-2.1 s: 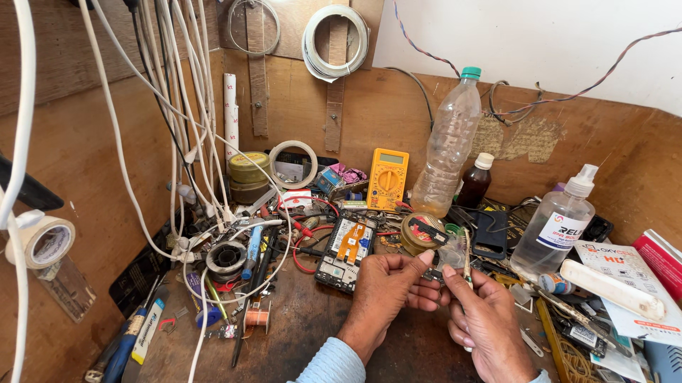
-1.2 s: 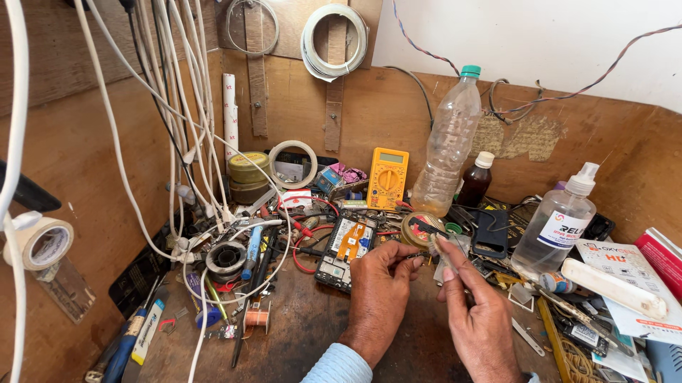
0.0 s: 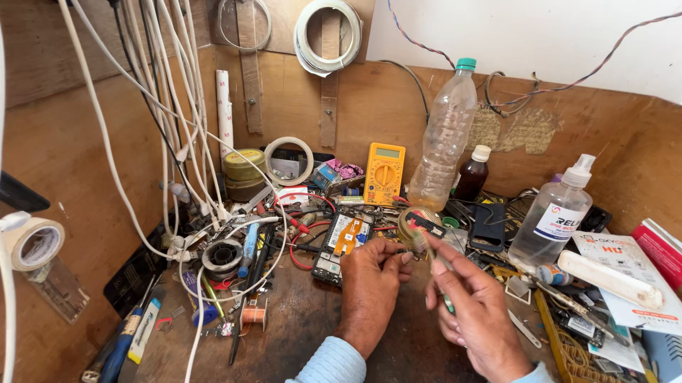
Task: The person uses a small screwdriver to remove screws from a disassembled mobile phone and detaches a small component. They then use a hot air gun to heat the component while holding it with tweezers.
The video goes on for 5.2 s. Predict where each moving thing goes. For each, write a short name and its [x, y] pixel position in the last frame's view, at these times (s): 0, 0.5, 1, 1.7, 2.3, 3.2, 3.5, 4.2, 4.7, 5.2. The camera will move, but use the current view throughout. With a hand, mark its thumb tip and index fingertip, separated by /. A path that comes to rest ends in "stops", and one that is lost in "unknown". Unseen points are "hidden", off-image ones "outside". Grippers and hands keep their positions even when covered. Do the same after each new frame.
small dark circuit board: [409, 253] [413, 251] [412, 253] [433, 263] [439, 274] [414, 265] [409, 265] [406, 264] [405, 262] [411, 263]
green and white toothbrush: [439, 279] [440, 262] [432, 266] [463, 264] [460, 271] [446, 260] [433, 265] [429, 268] [426, 273] [438, 264]
left hand: [404, 254]/[408, 253] [412, 253]/[416, 252] [409, 257]/[413, 255] [434, 264]/[432, 257] [437, 268]/[429, 256] [414, 248]/[422, 251] [411, 251]/[416, 252] [407, 252]/[412, 252] [406, 253]/[410, 254] [414, 251]/[419, 252]
right hand: [436, 273]/[429, 245] [436, 269]/[437, 239] [428, 271]/[425, 239] [456, 260]/[450, 277] [450, 270]/[443, 279] [441, 270]/[443, 235] [431, 276]/[428, 239] [425, 277]/[422, 244] [426, 279]/[420, 244] [439, 274]/[438, 239]

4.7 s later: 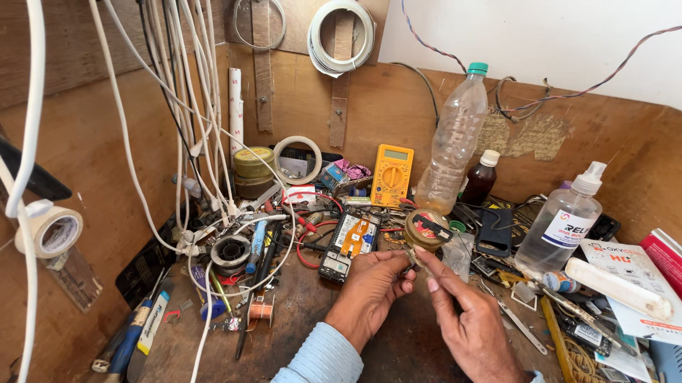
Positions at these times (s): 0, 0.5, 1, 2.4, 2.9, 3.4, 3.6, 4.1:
green and white toothbrush: [430, 276] [443, 268] [437, 270] [436, 272] [431, 275] [441, 270] [437, 273] [433, 276]
right hand: [431, 282]/[425, 247] [443, 278]/[443, 243] [435, 281]/[429, 242] [432, 282]/[426, 242] [430, 284]/[424, 248] [438, 283]/[433, 248] [434, 283]/[427, 246] [434, 281]/[426, 244]

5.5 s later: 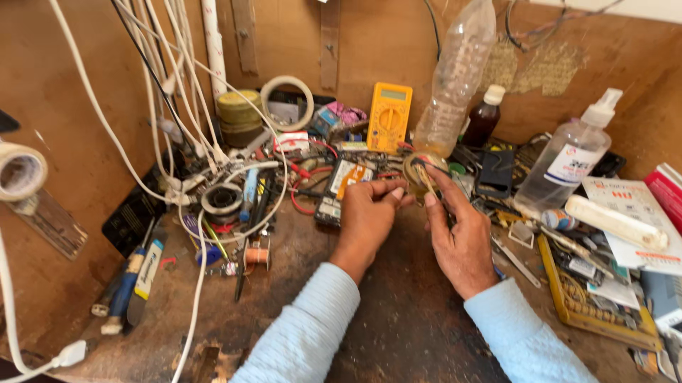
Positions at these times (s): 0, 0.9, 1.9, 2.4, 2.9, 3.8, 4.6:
green and white toothbrush: [432, 191] [421, 200] [418, 207] stops
left hand: [404, 188]/[409, 180] [393, 192]/[397, 187] [390, 195]/[391, 186] [396, 199]/[399, 194] [399, 199]/[398, 196] [400, 203]/[397, 185] [400, 203]/[397, 185]
right hand: [429, 197]/[430, 165] [419, 208]/[420, 179] [419, 215]/[412, 188] [425, 211]/[422, 185] [422, 213]/[416, 183] [425, 210]/[420, 180] [420, 207]/[417, 181]

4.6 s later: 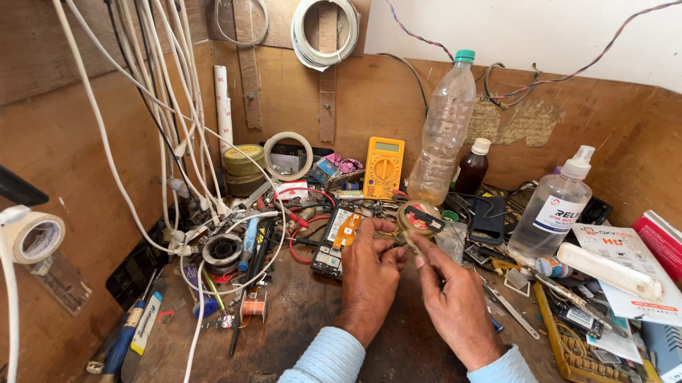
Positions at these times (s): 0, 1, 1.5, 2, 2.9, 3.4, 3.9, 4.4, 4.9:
green and white toothbrush: [418, 253] [421, 255] [416, 257] [434, 249] [422, 255] [439, 251] [419, 255] [437, 251] [430, 254]
left hand: [397, 249]/[393, 231] [397, 245]/[399, 243] [396, 247]/[398, 245] [395, 244]/[397, 243] [396, 246]/[399, 245] [393, 242]/[398, 240] [394, 244]/[397, 243] [402, 239]/[405, 231] [399, 240]/[410, 239]
right hand: [417, 254]/[412, 227] [421, 263]/[414, 230] [417, 259]/[408, 229] [426, 256]/[423, 225] [422, 262]/[419, 234] [436, 251]/[428, 228] [422, 263]/[416, 235] [433, 256]/[432, 226] [429, 266]/[424, 235]

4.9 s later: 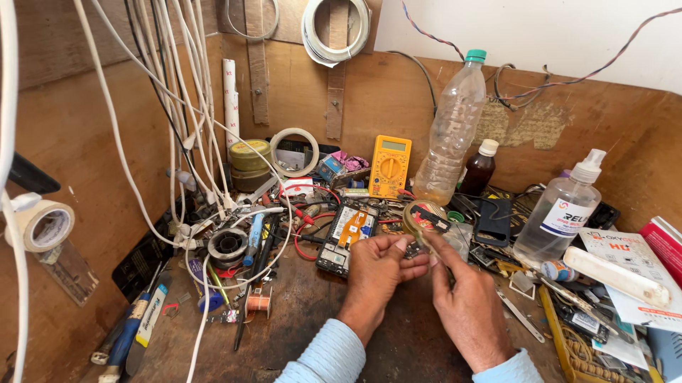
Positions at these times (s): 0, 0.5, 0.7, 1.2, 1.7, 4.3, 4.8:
small dark circuit board: [413, 249] [414, 248] [410, 244] [406, 270] hidden [402, 269] [402, 269]
green and white toothbrush: [434, 254] [440, 254] [457, 247] [458, 248] [453, 247] [489, 250] [481, 250]
left hand: [402, 239]/[414, 239] [402, 239]/[414, 239] [404, 235]/[407, 234] [405, 249]/[404, 243] [422, 233]/[420, 227] unknown
right hand: [432, 267]/[428, 235] [440, 260]/[436, 229] [457, 251]/[460, 223] [455, 251]/[460, 230] [451, 253]/[458, 240] [493, 263]/[500, 241] [490, 267]/[500, 248]

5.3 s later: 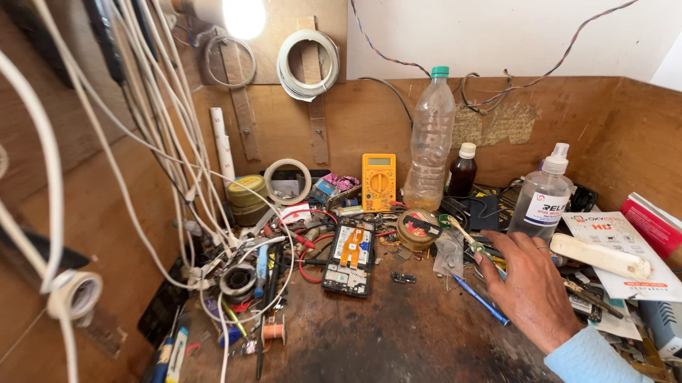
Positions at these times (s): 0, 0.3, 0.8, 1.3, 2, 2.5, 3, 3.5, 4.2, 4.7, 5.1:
small dark circuit board: [404, 278] [404, 278] [404, 278] [404, 278] [404, 278] [397, 278] [398, 264] [399, 273] stops
hot air gun with red hose: hidden hidden [400, 295] [417, 262] [338, 232] [326, 235] [344, 220] [353, 228] [362, 228] [352, 223] [352, 227]
left hand: [69, 229]/[50, 211] [121, 266]/[115, 238] [359, 339]/[330, 309] [378, 355]/[411, 323] [332, 230]/[338, 221] [318, 188]/[327, 215] [350, 175]/[357, 201] [360, 186]/[362, 215] [373, 184]/[371, 206] [360, 180]/[363, 210] [362, 182]/[360, 214]
right hand: [482, 259]/[490, 236] [487, 259]/[495, 227] [460, 329]/[493, 266] [414, 275]/[418, 237] [423, 262]/[428, 239] [406, 283]/[413, 272] [405, 275]/[416, 271] [417, 261]/[424, 261] [423, 256]/[430, 257] [416, 263]/[425, 265] [416, 268]/[423, 267]

